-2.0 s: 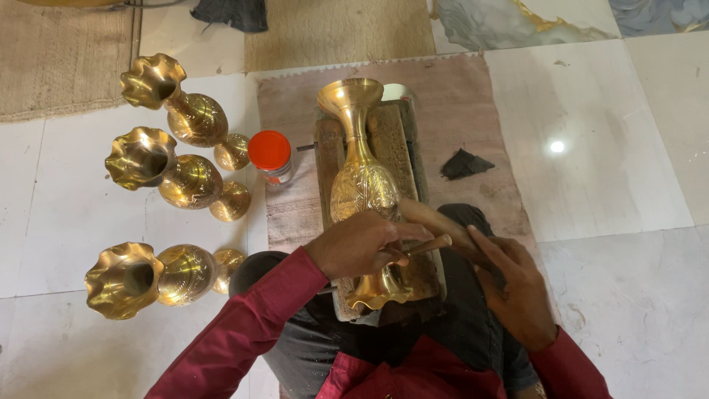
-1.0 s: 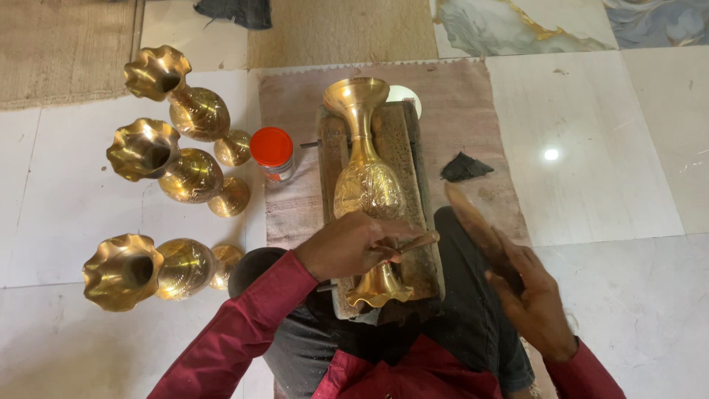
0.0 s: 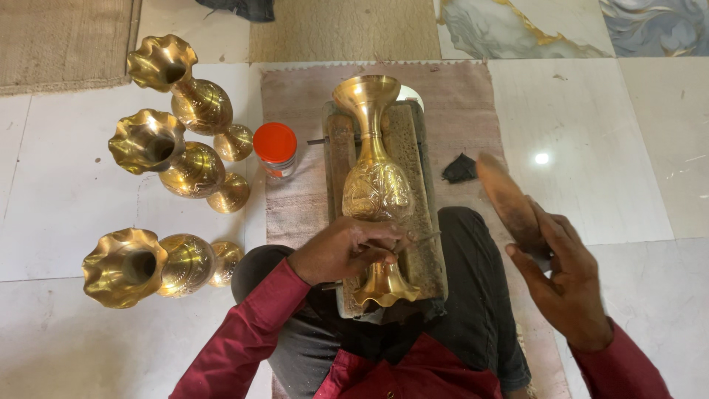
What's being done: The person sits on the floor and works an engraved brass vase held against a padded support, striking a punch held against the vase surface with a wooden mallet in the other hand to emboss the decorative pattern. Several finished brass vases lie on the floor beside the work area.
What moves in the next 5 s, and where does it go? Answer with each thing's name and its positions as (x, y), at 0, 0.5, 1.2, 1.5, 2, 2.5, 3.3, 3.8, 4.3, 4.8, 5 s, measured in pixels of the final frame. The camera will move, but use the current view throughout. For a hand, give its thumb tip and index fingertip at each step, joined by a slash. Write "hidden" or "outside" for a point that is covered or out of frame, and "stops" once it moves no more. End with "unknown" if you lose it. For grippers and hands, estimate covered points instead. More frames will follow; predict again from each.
wooden stick mallet: (517, 213) (506, 220) (461, 223) (470, 213) (477, 203) (488, 196) (484, 198) (480, 199) (476, 197) stops
thin metal punch: (397, 244) (394, 242) (390, 233) (392, 234) (392, 232) (391, 233) (390, 232) (389, 233) stops
left hand: (387, 259)/(409, 238) (384, 260)/(408, 237) (391, 260)/(394, 224) (392, 257)/(396, 222) (391, 256)/(393, 221) (390, 257)/(395, 221) (389, 260)/(398, 227) (389, 259)/(395, 227) stops
right hand: (511, 248)/(526, 197) (507, 246)/(513, 201) (489, 252)/(475, 211) (495, 244)/(483, 197) (500, 232)/(481, 184) (499, 231)/(492, 175) (504, 225)/(478, 180) (510, 214)/(474, 178) (500, 213)/(470, 177) (496, 220)/(471, 173) (498, 214)/(468, 174)

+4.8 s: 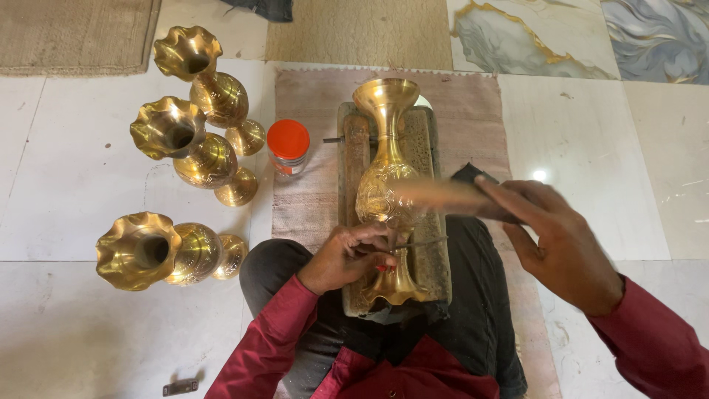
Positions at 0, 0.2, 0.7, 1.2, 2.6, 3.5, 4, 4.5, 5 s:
wooden stick mallet: (479, 201) (480, 202) (484, 196) (487, 193) (486, 197) (464, 238) (480, 221) (511, 202) (497, 214)
thin metal punch: (391, 237) (391, 237) (389, 239) (391, 239) (402, 238) (402, 227) (406, 236) stops
left hand: (389, 260)/(396, 231) (390, 262)/(398, 234) (388, 262)/(395, 239) (388, 263)/(396, 242) (399, 261)/(406, 226) (399, 254)/(406, 221) stops
right hand: (504, 228)/(482, 180) (505, 222)/(479, 181) (506, 223)/(489, 173) (504, 223)/(489, 170) (502, 231)/(490, 180) (474, 270)/(478, 228) (502, 249)/(493, 208) (512, 237)/(516, 192) (517, 244)/(506, 203)

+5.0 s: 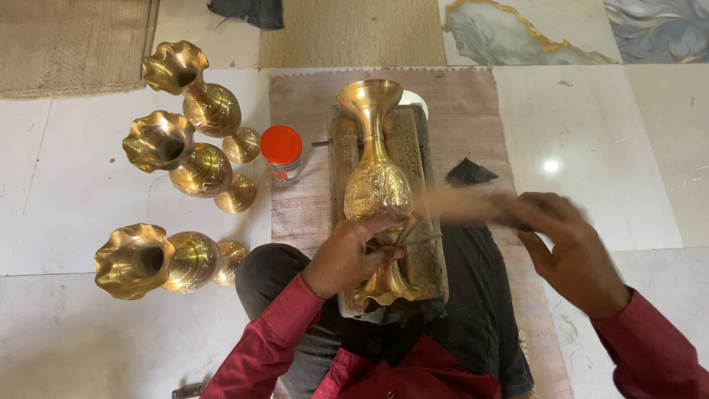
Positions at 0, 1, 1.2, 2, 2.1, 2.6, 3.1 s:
wooden stick mallet: (494, 208) (503, 209) (500, 212) (476, 196) (484, 197) (473, 190) (481, 190)
thin metal punch: (403, 234) (407, 236) (408, 235) (380, 236) stops
left hand: (400, 255)/(405, 217) (397, 258)/(415, 221) (396, 256)/(416, 221) (382, 254)/(382, 223) stops
right hand: (516, 238)/(502, 196) (520, 235)/(515, 193) (524, 233)/(515, 198) (503, 220)/(481, 179) (517, 215)/(481, 180) (507, 204)/(466, 173) (509, 200)/(475, 172)

